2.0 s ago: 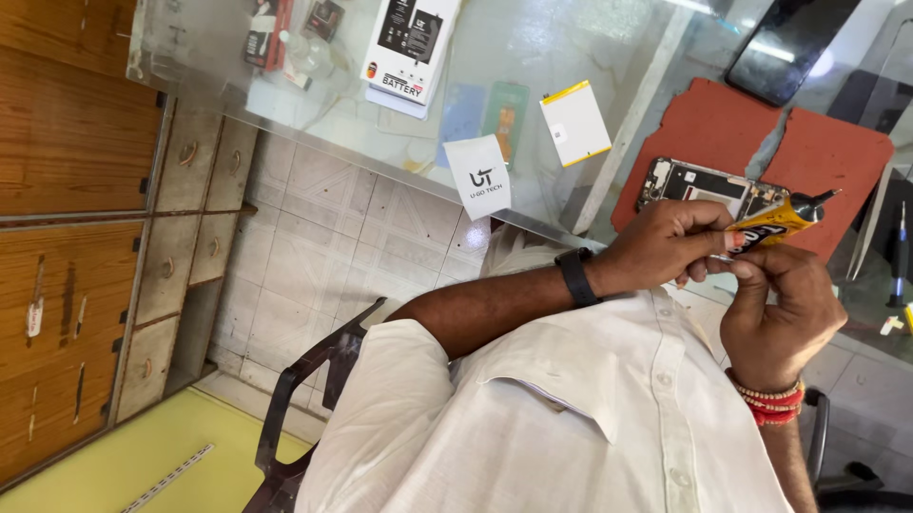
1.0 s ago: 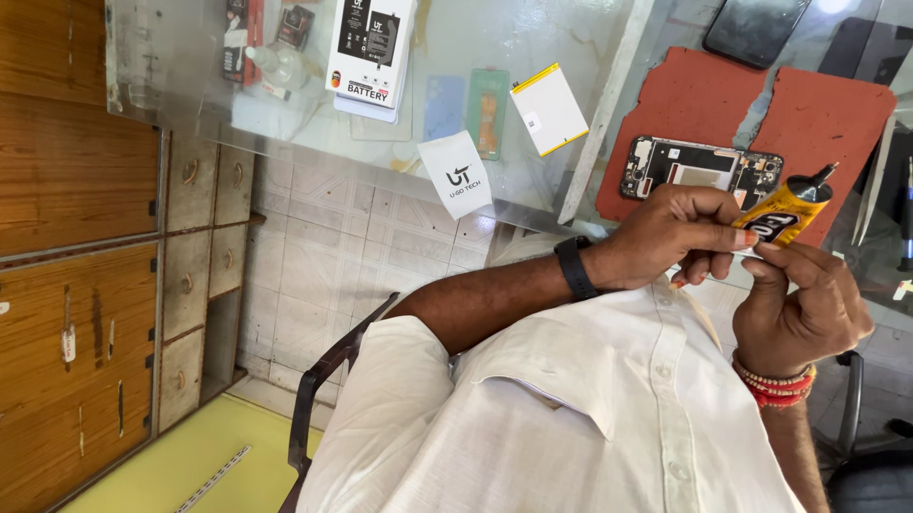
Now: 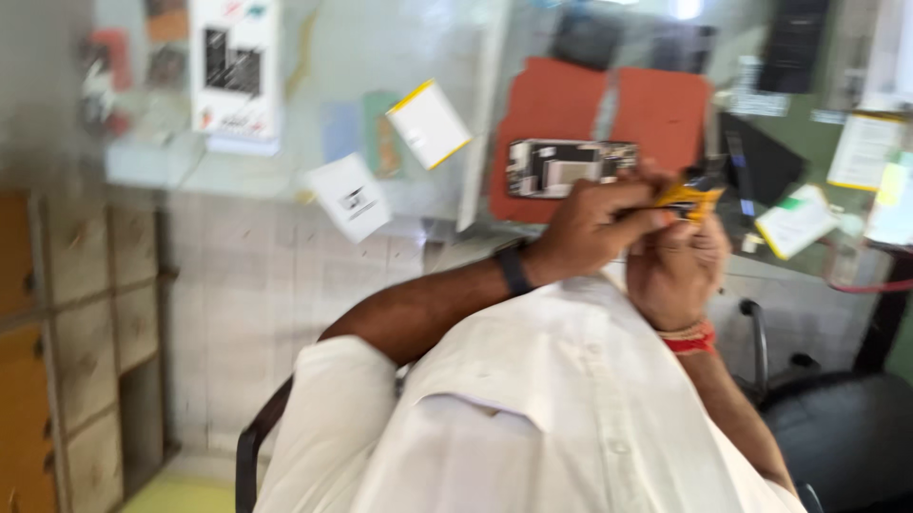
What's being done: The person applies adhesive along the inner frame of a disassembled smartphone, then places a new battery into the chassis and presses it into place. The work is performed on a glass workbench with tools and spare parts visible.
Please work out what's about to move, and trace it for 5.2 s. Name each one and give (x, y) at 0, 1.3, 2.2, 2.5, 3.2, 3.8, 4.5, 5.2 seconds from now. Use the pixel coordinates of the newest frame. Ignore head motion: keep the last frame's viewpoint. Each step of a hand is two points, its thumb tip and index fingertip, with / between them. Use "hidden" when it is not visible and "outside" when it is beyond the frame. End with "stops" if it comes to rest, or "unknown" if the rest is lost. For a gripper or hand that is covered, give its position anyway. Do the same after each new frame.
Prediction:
yellow adhesive tube: (686, 200) (686, 186) (710, 197) (786, 217) (807, 235) (823, 227) (741, 173) (614, 105)
left hand: (663, 217)/(672, 197) (664, 205)/(673, 209) (701, 222)/(692, 222) (579, 200)/(577, 159) (602, 216)/(636, 174) (606, 215)/(634, 174) (593, 115)/(648, 95) (544, 117)/(591, 105)
right hand: (686, 227)/(666, 180) (687, 217)/(693, 212) (730, 212)/(719, 168) (797, 233)/(800, 204) (816, 253)/(817, 224) (833, 244)/(831, 214) (729, 180)/(753, 156) (619, 113)/(632, 95)

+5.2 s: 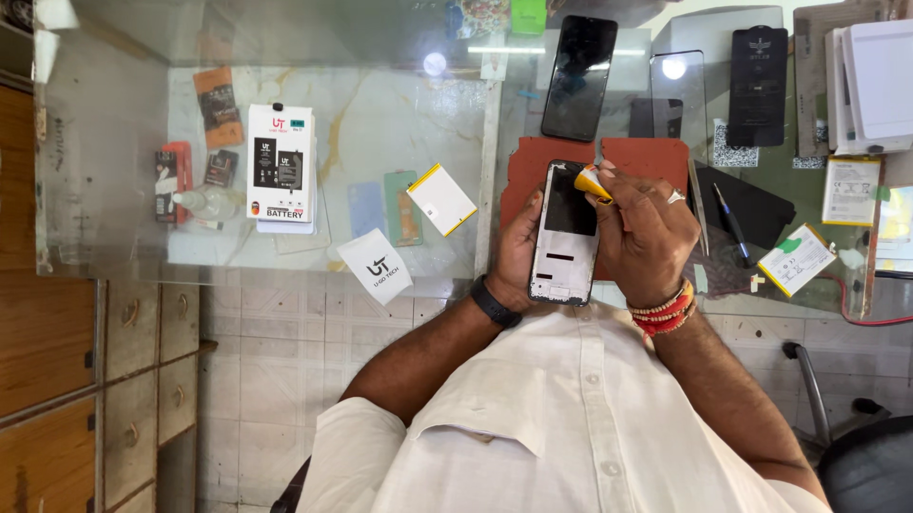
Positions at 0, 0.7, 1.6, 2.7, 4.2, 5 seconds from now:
right hand: (596, 189)/(603, 176) (596, 182)/(601, 177) (596, 180)/(599, 177) (602, 191)/(602, 193) (614, 194)/(616, 194) (610, 196)/(616, 194)

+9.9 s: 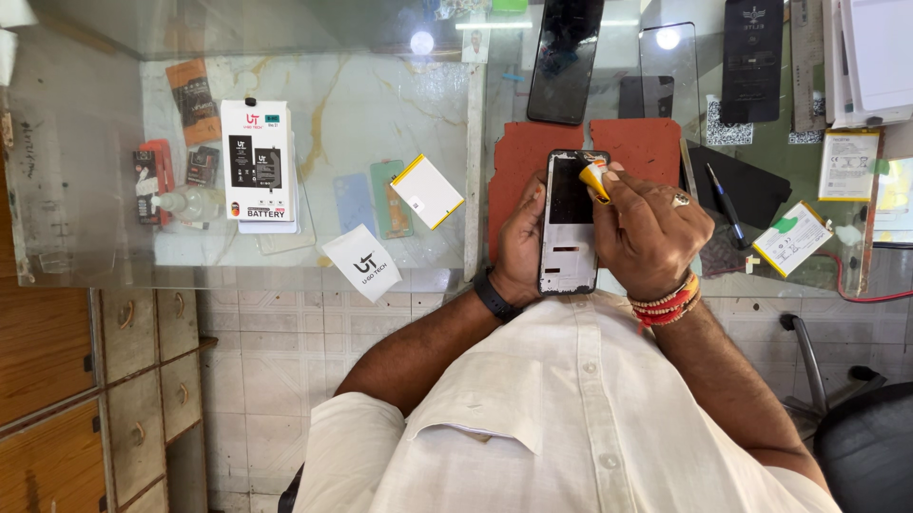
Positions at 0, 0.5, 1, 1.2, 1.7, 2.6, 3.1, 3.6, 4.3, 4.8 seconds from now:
yellow adhesive tube: (593, 180) (580, 181) (581, 180) (578, 181) (575, 183) (568, 191) (566, 192) (563, 196) (553, 199) (549, 198)
left hand: (539, 187)/(569, 176) (541, 187)/(576, 164) (542, 188)/(577, 167) (542, 188)/(576, 164) (542, 185)/(576, 166) (539, 186)/(573, 167) (538, 183)/(575, 165) (539, 180)/(573, 163) (532, 172)/(576, 160) (529, 166)/(569, 158)
right hand: (606, 184)/(611, 180) (590, 188)/(595, 181) (592, 186)/(597, 180) (588, 185)/(592, 181) (588, 189)/(589, 180) (580, 198)/(582, 186) (577, 199)/(578, 188) (574, 203)/(574, 191) (559, 206)/(562, 196) (555, 204)/(557, 194)

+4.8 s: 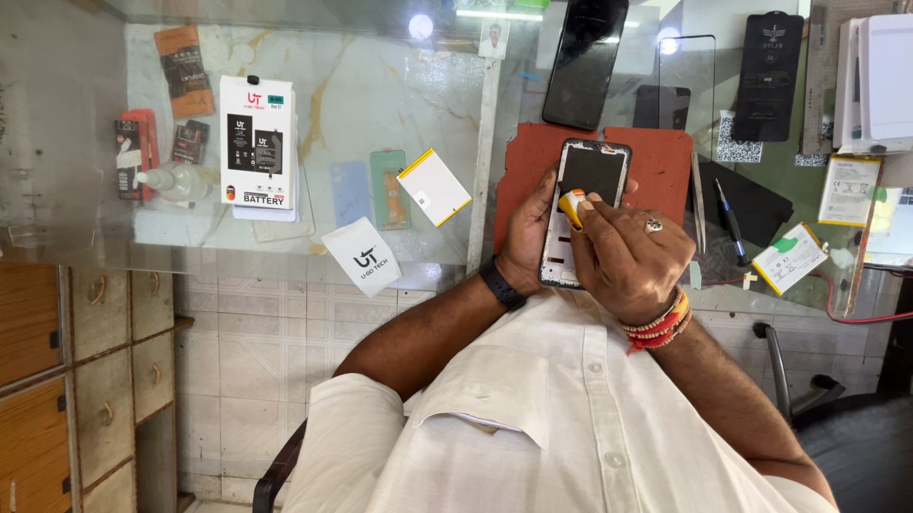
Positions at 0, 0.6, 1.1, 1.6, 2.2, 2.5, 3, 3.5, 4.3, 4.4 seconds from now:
yellow adhesive tube: (573, 207) (567, 210) (564, 212) (559, 214) (567, 208) (567, 210) (565, 213) (563, 217) (564, 226) (563, 225)
disassembled smartphone chassis: (585, 215) (583, 206) (581, 196) (582, 188) (590, 166) (591, 161) (590, 154) (587, 149) (590, 138) (589, 137)
left hand: (549, 170)/(591, 165) (545, 165)/(592, 151) (540, 154)/(592, 142) (539, 146)/(592, 135) (549, 126)/(602, 112) (549, 119)/(612, 101) (546, 113)/(610, 98) (545, 109)/(605, 88) (548, 99)/(601, 77) (547, 98)/(600, 76)
right hand: (578, 213)/(583, 203) (574, 217)/(577, 205) (569, 217)/(573, 207) (570, 221)/(570, 211) (583, 214)/(581, 205) (584, 218)/(580, 208) (582, 220)/(577, 212) (580, 224)/(577, 217) (579, 230)/(576, 227) (579, 229)/(576, 228)

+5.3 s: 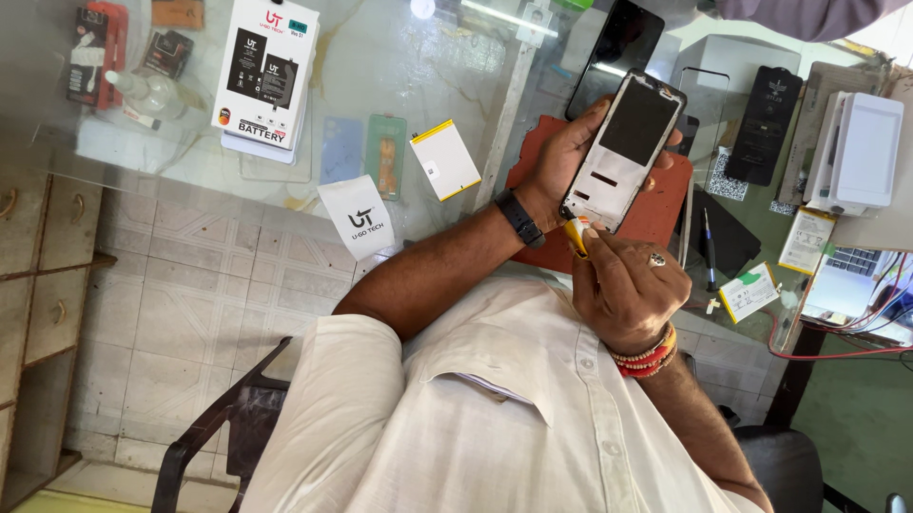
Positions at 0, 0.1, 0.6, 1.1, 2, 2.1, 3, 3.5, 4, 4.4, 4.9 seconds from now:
yellow adhesive tube: (576, 232) (576, 233) (581, 231) (569, 236) (592, 227) (591, 227) (589, 231) (588, 234) (592, 237) (596, 238) (603, 240)
disassembled smartphone chassis: (623, 152) (626, 153) (634, 160) (643, 174) (639, 172) (638, 171) (640, 177) (638, 181) (642, 178) stops
left hand: (601, 101)/(652, 99) (606, 103)/(659, 102) (630, 111)/(673, 124) (649, 127)/(687, 148) (647, 127)/(688, 144) (646, 127)/(687, 145) (652, 134)/(691, 152) (654, 135)/(688, 159) (653, 133)/(695, 148) stops
right hand: (590, 240)/(590, 238) (588, 241)/(591, 239) (592, 238)/(596, 233) (577, 245)/(584, 238) (589, 235)/(605, 222) (589, 235)/(606, 222) (588, 238)/(604, 225) (587, 242)/(604, 233) (590, 243)/(607, 236) (594, 245)/(610, 238) (601, 246)/(617, 239)

